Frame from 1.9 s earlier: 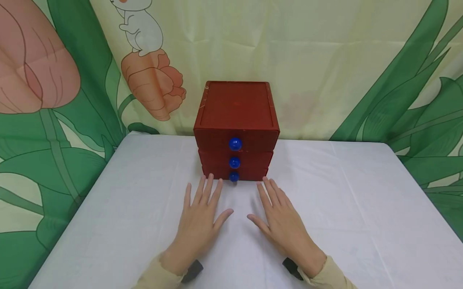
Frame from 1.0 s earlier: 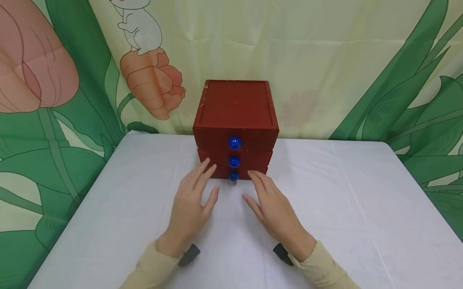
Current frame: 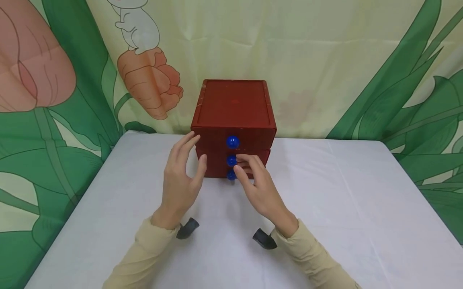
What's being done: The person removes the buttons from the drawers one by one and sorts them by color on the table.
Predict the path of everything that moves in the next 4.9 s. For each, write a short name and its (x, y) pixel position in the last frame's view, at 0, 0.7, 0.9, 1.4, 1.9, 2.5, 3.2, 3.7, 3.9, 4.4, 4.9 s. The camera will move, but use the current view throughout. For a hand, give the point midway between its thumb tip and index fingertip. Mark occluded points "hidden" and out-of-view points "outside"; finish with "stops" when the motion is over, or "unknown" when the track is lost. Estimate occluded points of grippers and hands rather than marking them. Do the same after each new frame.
red drawer with blue knob: (233, 139) (233, 139) (233, 139) (233, 139) (233, 139) (233, 141) (233, 145) (233, 148) (233, 149) (233, 153) (234, 157)
left hand: (204, 146) (197, 127) (198, 123) (198, 118) stops
right hand: (237, 163) (235, 149) (233, 147) (231, 143) (231, 143) (231, 147) (231, 152) (232, 158) (231, 159) (232, 165) (231, 169)

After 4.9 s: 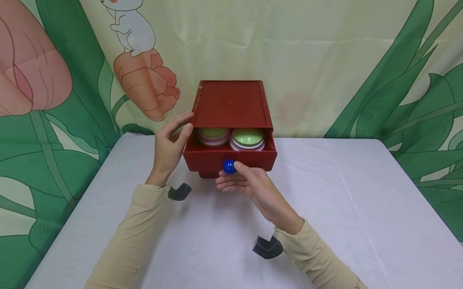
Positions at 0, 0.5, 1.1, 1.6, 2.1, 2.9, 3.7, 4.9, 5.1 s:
red drawer with blue knob: (230, 157) (229, 161) (229, 164) stops
right hand: (228, 170) (228, 176) (229, 182) (229, 187) (229, 190) (239, 190) (259, 186) (276, 160) (274, 152)

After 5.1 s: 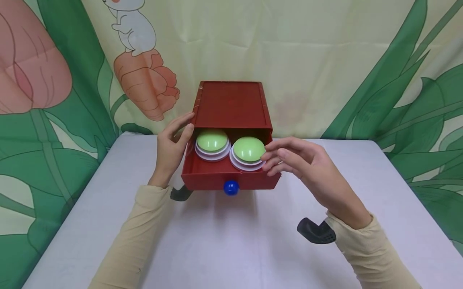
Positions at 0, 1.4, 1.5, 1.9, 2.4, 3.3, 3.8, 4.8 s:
green push button with white base: (248, 153) (248, 153) (248, 153) (248, 153) (248, 154) (247, 156) (248, 148) (272, 133)
right hand: (274, 153) (245, 150) (244, 151) (243, 154) (242, 154) (242, 157) (244, 151) (270, 133)

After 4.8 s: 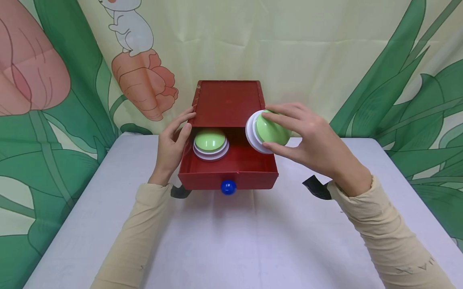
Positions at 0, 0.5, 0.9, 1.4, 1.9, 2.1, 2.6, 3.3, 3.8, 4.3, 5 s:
green push button with white base: (268, 132) (282, 133) (288, 132) (292, 135) (289, 139) (287, 142) (286, 147) (282, 153) stops
right hand: (267, 132) (282, 132) (290, 131) (292, 134) (289, 137) (287, 139) (284, 145) (279, 152) (278, 154) (280, 151) (282, 151)

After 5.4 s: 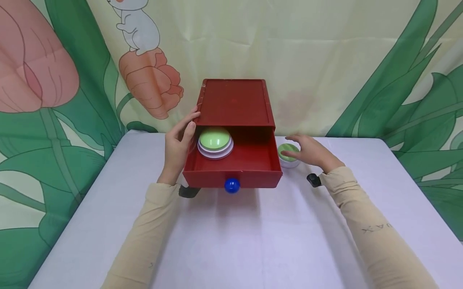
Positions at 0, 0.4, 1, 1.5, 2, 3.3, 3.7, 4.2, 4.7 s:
right hand: (287, 146) (285, 141) (282, 130) (276, 126) (252, 129) (218, 148) (213, 148) stops

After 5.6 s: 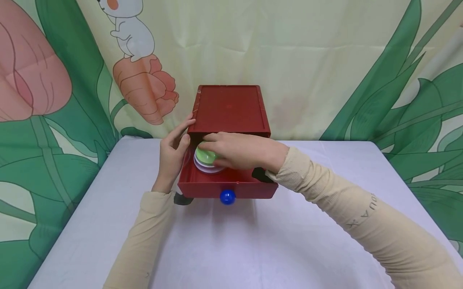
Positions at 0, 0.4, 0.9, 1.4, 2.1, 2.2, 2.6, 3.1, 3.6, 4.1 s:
green push button with white base: (211, 157) (211, 158) (214, 161) (218, 158) (235, 150) (238, 150) (252, 143) (271, 139) (285, 142) (299, 145)
right hand: (208, 158) (207, 158) (211, 161) (214, 159) (233, 150) (236, 149) (254, 143) (276, 141) (291, 142) (303, 144)

